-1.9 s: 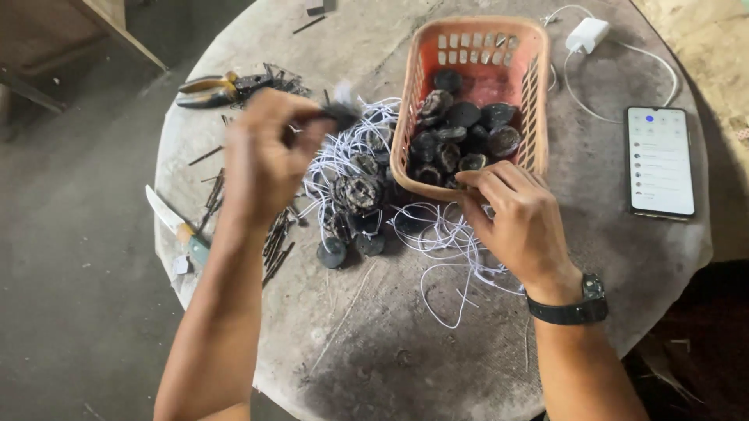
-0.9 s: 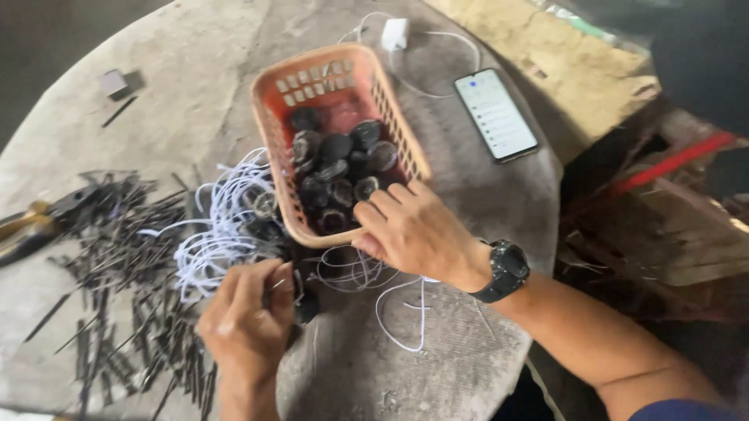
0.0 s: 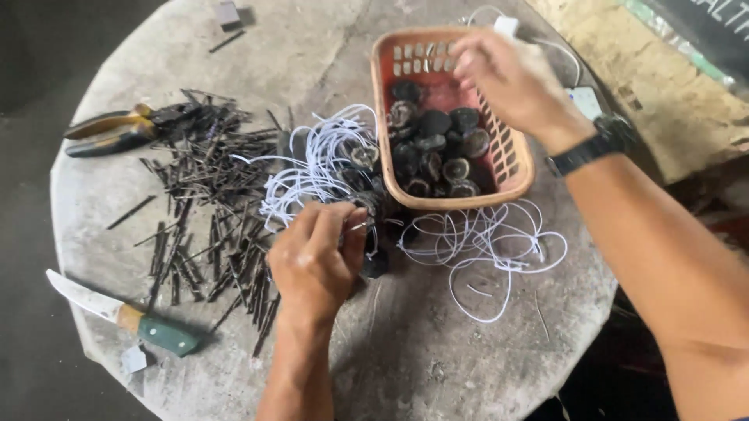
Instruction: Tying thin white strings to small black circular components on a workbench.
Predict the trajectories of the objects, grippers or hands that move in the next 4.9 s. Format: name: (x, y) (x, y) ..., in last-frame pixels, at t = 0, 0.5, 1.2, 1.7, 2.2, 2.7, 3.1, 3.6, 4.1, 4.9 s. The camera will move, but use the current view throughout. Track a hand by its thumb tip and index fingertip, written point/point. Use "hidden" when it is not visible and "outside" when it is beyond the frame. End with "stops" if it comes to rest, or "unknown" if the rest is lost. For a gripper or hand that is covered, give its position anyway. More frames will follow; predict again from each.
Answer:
black round disc: (405, 91) (403, 94) (409, 129) (384, 206) (402, 188) (402, 199) (385, 210) (390, 222) (364, 214) (379, 210)
thin metal threading needle: (357, 226) (364, 228) hidden hidden (396, 209) (393, 208) hidden hidden hidden hidden
left hand: (360, 210)/(354, 215) (368, 217)/(354, 221) (370, 223)/(369, 220) (373, 229)/(375, 223) (381, 217)/(380, 210) (388, 220)/(390, 204) (390, 223)/(381, 226) (398, 236)/(386, 236) (372, 229)/(364, 230) (367, 224)/(365, 234)
right hand: (462, 70)/(452, 64) (413, 101)/(419, 96) (424, 128)/(414, 87) (405, 222)/(385, 175) (432, 189)/(394, 175) (425, 210)/(399, 177) (404, 227)/(388, 186) (410, 234)/(394, 196) (459, 207)/(465, 214) (518, 268)/(499, 251)

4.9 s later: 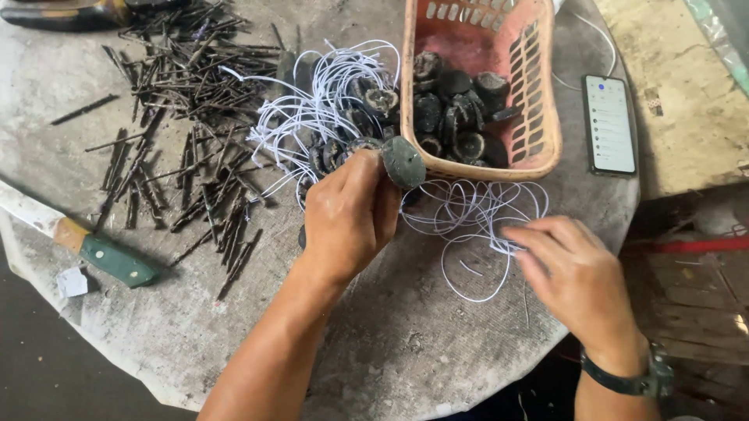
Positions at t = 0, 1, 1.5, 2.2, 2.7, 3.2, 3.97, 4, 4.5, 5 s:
black round disc: (403, 163) (484, 227) (445, 199) (479, 218) (505, 212) (537, 200) (515, 184) stops
white string loop: (497, 243) (549, 208) (499, 204) (556, 238) (547, 243) (582, 242) (554, 218) stops
bunch of black discs with white strings: (330, 123) (330, 123) (330, 123) (330, 123) (330, 123) (330, 123) (330, 123) (330, 123) (359, 154) (354, 149)
left hand: (381, 178)/(378, 189) (461, 230)/(461, 234) (438, 209)/(447, 218) (471, 226)/(477, 244) (485, 248)/(497, 247) (481, 253)/(473, 255) (300, 131)/(266, 99) (310, 134)/(282, 104) (351, 129)/(344, 86) (267, 69)/(274, 51)
right hand: (523, 256)/(508, 235) (584, 167)/(569, 149) (537, 216)/(530, 195) (655, 241)/(643, 229) (522, 220)/(515, 204) (547, 209)/(548, 198) (524, 189)/(521, 182) (523, 189)/(520, 182) (519, 188)/(518, 178) (522, 191)/(514, 174)

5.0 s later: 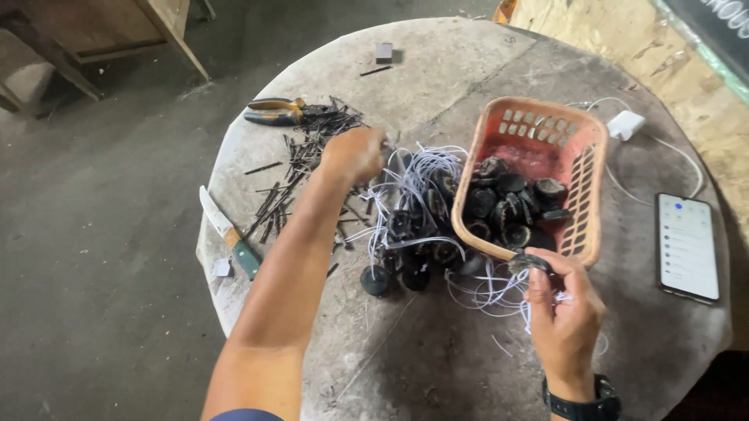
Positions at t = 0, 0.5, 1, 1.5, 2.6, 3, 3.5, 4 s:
black round disc: (531, 264) (534, 265) (539, 264) (536, 264) (490, 294) (534, 279) (541, 272) (551, 266)
white string loop: (559, 297) (564, 297) (569, 296) (565, 297) (523, 324) (563, 315) (579, 309) (586, 305)
bunch of black discs with white strings: (419, 216) (414, 219) (423, 220) (424, 220) (429, 231) (430, 235) (430, 231) (423, 215)
left hand: (371, 155)/(379, 144) (389, 160)/(381, 165) (370, 180)/(358, 192) (376, 156)/(373, 175) (411, 209)/(436, 215) (431, 226)/(404, 221) (423, 218)/(423, 217) (468, 253)/(460, 255)
right hand: (539, 270)/(536, 255) (537, 271)/(539, 257) (540, 271)/(545, 259) (539, 270)/(540, 257) (490, 304)/(487, 287) (534, 290)/(532, 274) (551, 280)/(548, 271) (562, 276)/(559, 267)

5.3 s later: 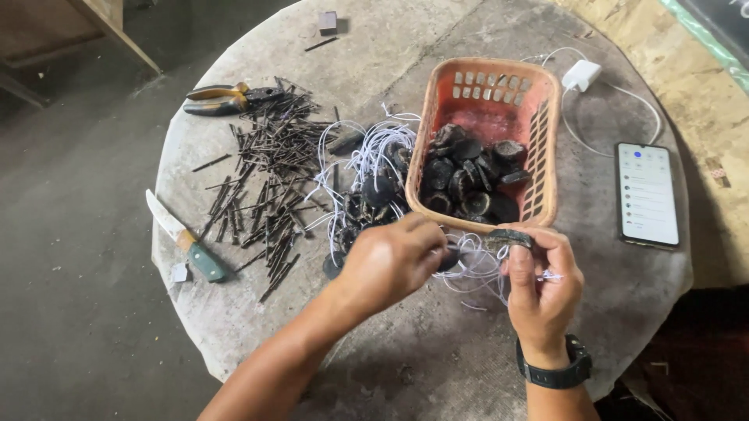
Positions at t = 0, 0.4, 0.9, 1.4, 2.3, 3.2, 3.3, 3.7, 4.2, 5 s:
black round disc: (509, 239) (497, 237) (482, 235) (483, 237) (493, 231) (491, 237) (491, 238) (491, 237) (491, 238) (498, 229)
white string loop: (545, 276) (534, 273) (512, 263) (507, 263) (516, 257) (513, 261) (514, 262) (515, 262) (514, 263) (521, 256)
left hand: (440, 249)/(436, 251) (369, 210)/(361, 207) (347, 194)/(337, 196) (332, 202)/(332, 202) (329, 186)/(332, 190) (329, 193)/(333, 193) (329, 193)/(332, 193) (331, 194)/(334, 193) (335, 194)/(337, 195) (335, 194)/(340, 191)
right hand: (521, 248)/(518, 239) (506, 247)/(503, 236) (487, 239)/(492, 233) (486, 237)/(488, 228) (495, 232)/(493, 222) (492, 240)/(489, 225) (492, 240)/(490, 226) (492, 240)/(490, 226) (492, 239)/(491, 225) (499, 232)/(496, 220)

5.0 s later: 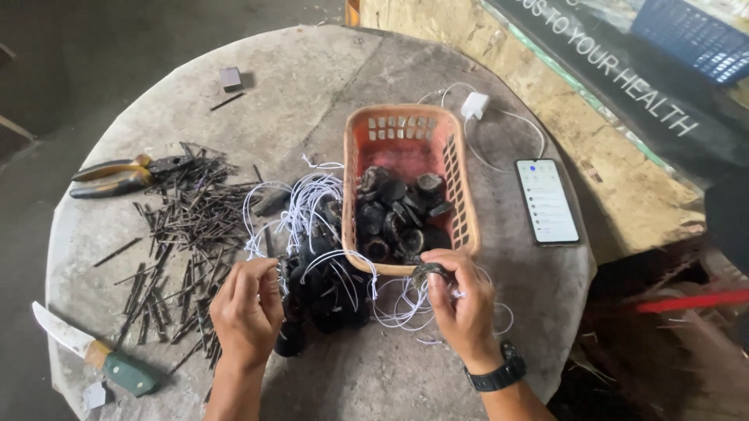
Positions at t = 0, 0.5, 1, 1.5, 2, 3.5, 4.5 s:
black round disc: (432, 272) (424, 282) (421, 283) (422, 280) (429, 287) (344, 196) (350, 200)
white string loop: (458, 294) (449, 301) (446, 302) (452, 300) (457, 305) (398, 215) (408, 217)
thin metal threading needle: hidden hidden hidden hidden hidden (277, 251) (303, 251)
left hand: (268, 270)/(272, 266) (262, 272)/(269, 270) (252, 276)/(256, 274) (224, 251)/(225, 250) (248, 171)/(251, 171) (292, 228)/(295, 211) (313, 225)/(300, 184)
right hand: (433, 276)/(429, 263) (427, 277)/(422, 269) (422, 284)/(422, 272) (427, 283)/(424, 270) (431, 286)/(428, 272) (349, 206)/(351, 166) (355, 203)/(358, 172)

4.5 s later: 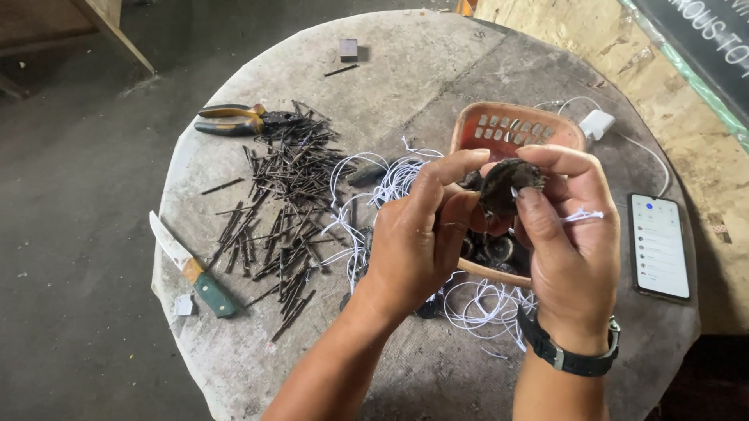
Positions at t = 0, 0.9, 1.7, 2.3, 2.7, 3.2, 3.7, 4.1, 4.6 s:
black round disc: (513, 185) (521, 182) (516, 191) (514, 190) (507, 184) (504, 178) (498, 181) (489, 182) (500, 181)
white string loop: (579, 216) (584, 216) (579, 227) (574, 225) (568, 217) (566, 205) (576, 208) (578, 217) (568, 220)
thin metal threading needle: (452, 223) (455, 225) (452, 223) (452, 220) (447, 213) (449, 207) (445, 206) (442, 206) (438, 205)
left hand: (465, 200)/(474, 155) (487, 212)/(471, 208) (496, 215)/(465, 220) (491, 212)/(468, 209) (484, 205)/(462, 204) (486, 205)/(462, 189) (481, 200)/(473, 205) (474, 198)/(462, 208) (481, 199)/(462, 182)
right hand: (523, 188)/(528, 158) (527, 186)/(549, 161) (521, 199)/(531, 176) (520, 198)/(528, 173) (509, 202)/(515, 164) (512, 184)/(521, 162) (536, 178)/(519, 152) (527, 186)/(522, 159) (514, 190)/(528, 164)

